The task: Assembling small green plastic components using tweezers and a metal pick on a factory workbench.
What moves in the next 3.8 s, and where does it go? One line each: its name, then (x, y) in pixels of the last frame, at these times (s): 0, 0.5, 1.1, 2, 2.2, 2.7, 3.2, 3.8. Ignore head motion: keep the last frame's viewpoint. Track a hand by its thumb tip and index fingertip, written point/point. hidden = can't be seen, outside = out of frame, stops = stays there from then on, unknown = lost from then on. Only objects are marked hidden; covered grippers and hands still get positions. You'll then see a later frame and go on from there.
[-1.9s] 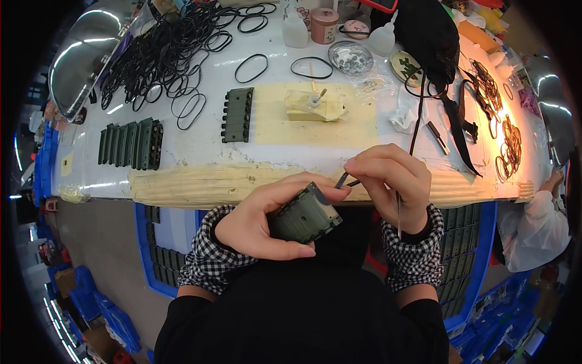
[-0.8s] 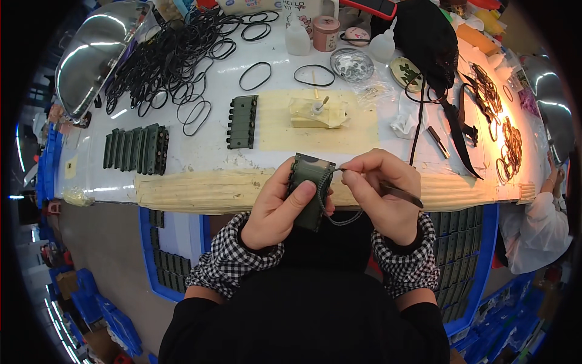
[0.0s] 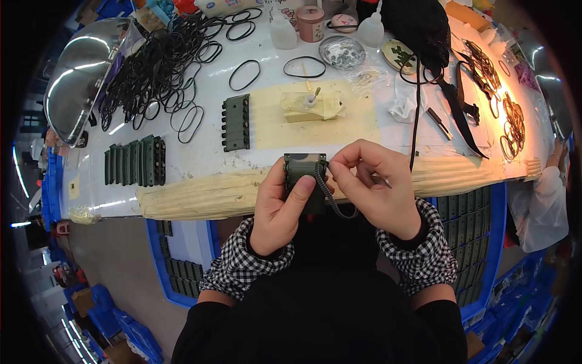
green toy tank chassis: (305, 180) (306, 177) (305, 176) (293, 172) (303, 176) (302, 177) (291, 179) (287, 184)
black rubber track loop: (333, 191) (323, 179) (318, 178) (311, 175) (327, 178) (324, 183) (311, 183) (298, 189)
metal tweezers: (378, 179) (376, 185) (362, 207) (362, 210) (372, 199) (365, 207) (338, 233) (320, 250)
left hand: (307, 179)/(315, 160) (303, 172)/(315, 154) (302, 176)/(312, 156) (297, 168)/(304, 147) (313, 180)/(310, 156) (314, 181)/(313, 159) (299, 179)/(314, 168) (285, 175)/(307, 176)
right hand: (337, 171)/(339, 170) (336, 169)/(335, 157) (331, 173)/(325, 159) (335, 174)/(329, 155) (334, 172)/(341, 177) (325, 190)/(336, 196) (311, 195)/(320, 196) (301, 204)/(314, 205)

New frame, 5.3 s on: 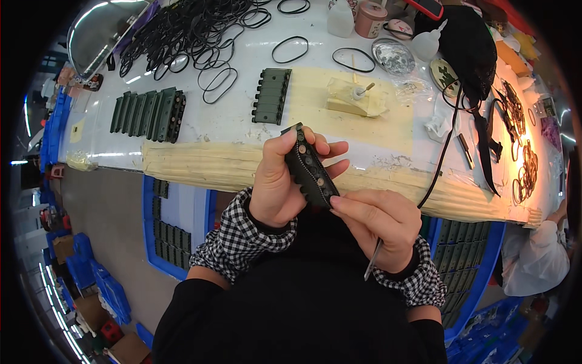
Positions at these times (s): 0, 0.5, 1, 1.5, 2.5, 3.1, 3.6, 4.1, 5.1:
green toy tank chassis: (308, 169) (311, 165) (315, 165) (320, 163) (319, 159) (311, 159) (311, 162) (314, 165) (319, 184)
black rubber track loop: (312, 169) (317, 165) (322, 163) (331, 161) (327, 155) (323, 155) (318, 161) (323, 163) (340, 180)
metal tweezers: (374, 257) (375, 248) (374, 234) (358, 251) (377, 247) (379, 217) (372, 246) (358, 247) (394, 216)
left hand: (285, 128)/(311, 143) (293, 120)/(311, 134) (304, 119)/(320, 132) (307, 116)/(323, 129) (296, 115)/(313, 123) (291, 118)/(316, 130) (290, 114)/(309, 124) (296, 122)/(316, 133) (336, 189)/(335, 172)
right hand: (343, 211)/(339, 200) (346, 208)/(343, 199) (347, 209)/(350, 201) (354, 212)/(353, 199) (342, 202)/(354, 188) (340, 191)/(350, 187) (335, 202)/(348, 191) (334, 202)/(348, 187) (346, 190)/(352, 188)

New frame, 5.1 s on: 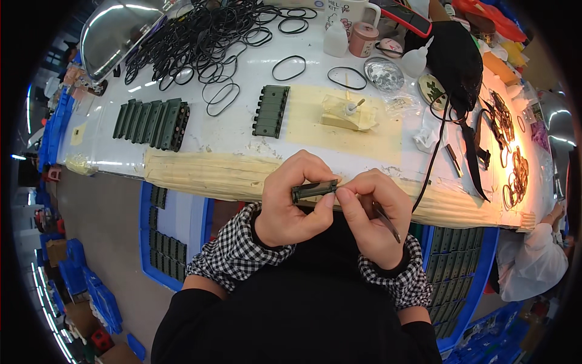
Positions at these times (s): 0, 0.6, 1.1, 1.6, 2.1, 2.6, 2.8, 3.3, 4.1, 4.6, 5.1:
green toy tank chassis: (314, 190) (316, 206) (318, 179) (315, 177) (317, 186) (318, 185) (315, 182) (315, 184) (314, 182) (303, 153) (309, 157)
black rubber track loop: (333, 187) (319, 206) (322, 180) (318, 177) (321, 186) (322, 185) (319, 182) (319, 184) (317, 182) (321, 151) (326, 154)
metal tweezers: (384, 218) (397, 226) (412, 150) (429, 161) (395, 165) (411, 153) (403, 143) (397, 160) (395, 159) (392, 148) (390, 170)
thin metal glue pick: (358, 104) (358, 104) (358, 104) (371, 109) (343, 140) (357, 123) (364, 100) (342, 136) (340, 136) (360, 102) (337, 138)
left hand: (329, 195)/(328, 179) (304, 175)/(326, 178) (308, 148)/(325, 157) (309, 144)/(324, 156) (313, 151)/(338, 158) (312, 153)/(329, 163) (307, 150)/(322, 163) (308, 151)/(334, 157) (306, 147)/(333, 157) (319, 162)/(310, 146) (322, 168)/(314, 149)
right hand: (339, 196)/(344, 193) (360, 194)/(361, 194) (383, 121)/(387, 111) (390, 113)/(394, 108) (367, 132)/(362, 133) (387, 114)/(377, 116) (376, 104)/(379, 104) (371, 128)/(362, 127) (366, 126)/(358, 128) (373, 104)/(377, 104) (356, 129)/(354, 129)

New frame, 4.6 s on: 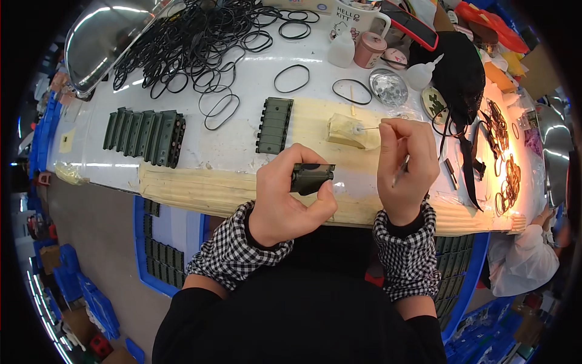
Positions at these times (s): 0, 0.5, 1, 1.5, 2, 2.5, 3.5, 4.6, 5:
green toy tank chassis: (312, 177) (318, 182) (319, 182) (305, 180) (312, 195) (313, 197) (258, 155) (236, 208) (266, 213)
black rubber track loop: (330, 175) (335, 179) (336, 179) (322, 189) (316, 195) (317, 197) (261, 154) (238, 208) (268, 212)
metal tweezers: (399, 173) (400, 202) (400, 202) (377, 155) (394, 210) (380, 202) (407, 225) hidden hidden
thin metal glue pick: (372, 128) (353, 173) (351, 173) (363, 126) stops
left hand: (328, 186)/(319, 170) (331, 192)/(323, 174) (332, 192)/(325, 172) (311, 174)/(315, 165) (294, 166)/(312, 170) (295, 168)/(316, 173) (227, 127)/(245, 123) (205, 182)/(224, 177) (237, 184)/(256, 183)
right hand: (383, 127)/(387, 128) (370, 162)/(366, 158) (369, 162)/(366, 157) (371, 124)/(374, 122) (403, 209)/(367, 177) (348, 198)/(345, 178) (381, 219)/(382, 198) (506, 137)/(507, 138) (515, 135)/(517, 134)

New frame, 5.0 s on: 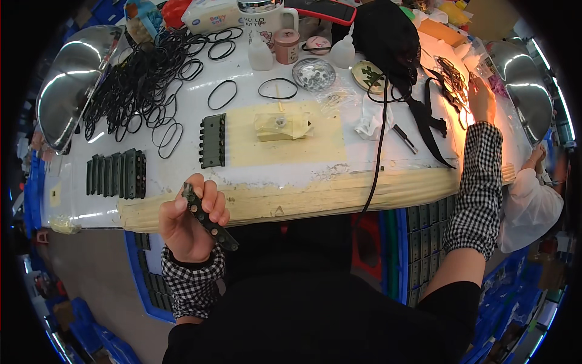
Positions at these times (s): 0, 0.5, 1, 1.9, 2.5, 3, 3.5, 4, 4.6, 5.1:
green toy tank chassis: (208, 219) (280, 213) (257, 214) (247, 213) (258, 209) (257, 210) (269, 205) (274, 202) (276, 193) (267, 189)
black rubber track loop: (210, 218) (283, 212) (258, 214) (247, 213) (262, 209) (263, 211) (284, 201) hidden hidden hidden
metal tweezers: hidden (389, 145) (368, 148) (356, 155) (339, 180) (340, 175) (363, 144) (343, 178) (339, 174) (325, 179)
black rubber track loop: hidden (335, 179) (309, 176) (301, 178) (294, 164) (291, 170) (321, 164) (286, 176) (285, 170) (290, 170)
left hand: (178, 199)/(195, 195) (265, 195)/(309, 183) (232, 192)/(284, 172) (218, 184)/(275, 165) (245, 195)/(286, 164) (244, 198)/(282, 160) (237, 173)/(273, 164) (248, 174)/(280, 166) (288, 209)/(262, 157) (281, 204)/(249, 155)
right hand: (471, 82)/(473, 80) (358, 171)/(346, 170) (337, 168)/(321, 168) (323, 165)/(309, 178) (302, 188)/(304, 180) (301, 185)/(296, 180) (347, 154)/(334, 164) (294, 187)/(294, 182) (293, 182)/(297, 179) (285, 190)/(292, 192)

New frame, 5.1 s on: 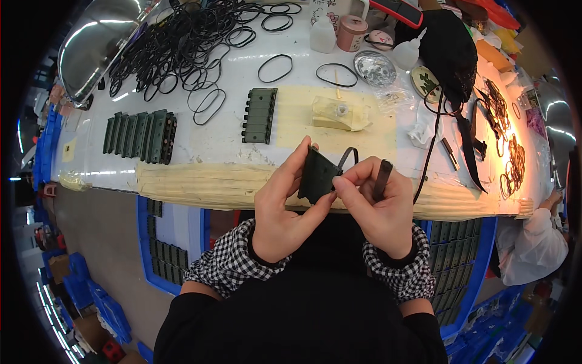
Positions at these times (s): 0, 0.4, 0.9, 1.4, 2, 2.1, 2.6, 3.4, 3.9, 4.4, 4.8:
green toy tank chassis: (318, 177) (326, 181) (332, 212) (324, 217) (323, 199) (323, 197) (318, 204) (329, 216) (329, 211) stops
metal tweezers: (382, 180) (381, 192) (387, 183) (369, 195) (344, 226) (337, 230) (310, 243) (374, 208) (362, 224) (362, 225) (379, 212)
black rubber track loop: (347, 163) (351, 160) (350, 204) (347, 211) (351, 175) (347, 177) (346, 184) (344, 215) (340, 215) (340, 214) (342, 211)
left hand: (328, 196)/(306, 137) (332, 196)/(318, 141) (326, 204)/(349, 175) (339, 198)/(352, 178) (330, 176)/(337, 159) (327, 175)/(335, 157) (327, 183)/(334, 163) (338, 197)/(350, 170) (340, 196)/(339, 157) (333, 191)/(340, 165) (337, 195)/(335, 163)
right hand: (339, 183)/(345, 186) (343, 184)/(349, 180) (356, 174)/(352, 163) (360, 187)/(356, 178) (331, 213)/(344, 201) (328, 214)/(340, 204) (327, 229)/(330, 220) (355, 184)/(356, 178) (349, 189)/(352, 183) (348, 190)/(348, 179) (349, 185)/(348, 172)

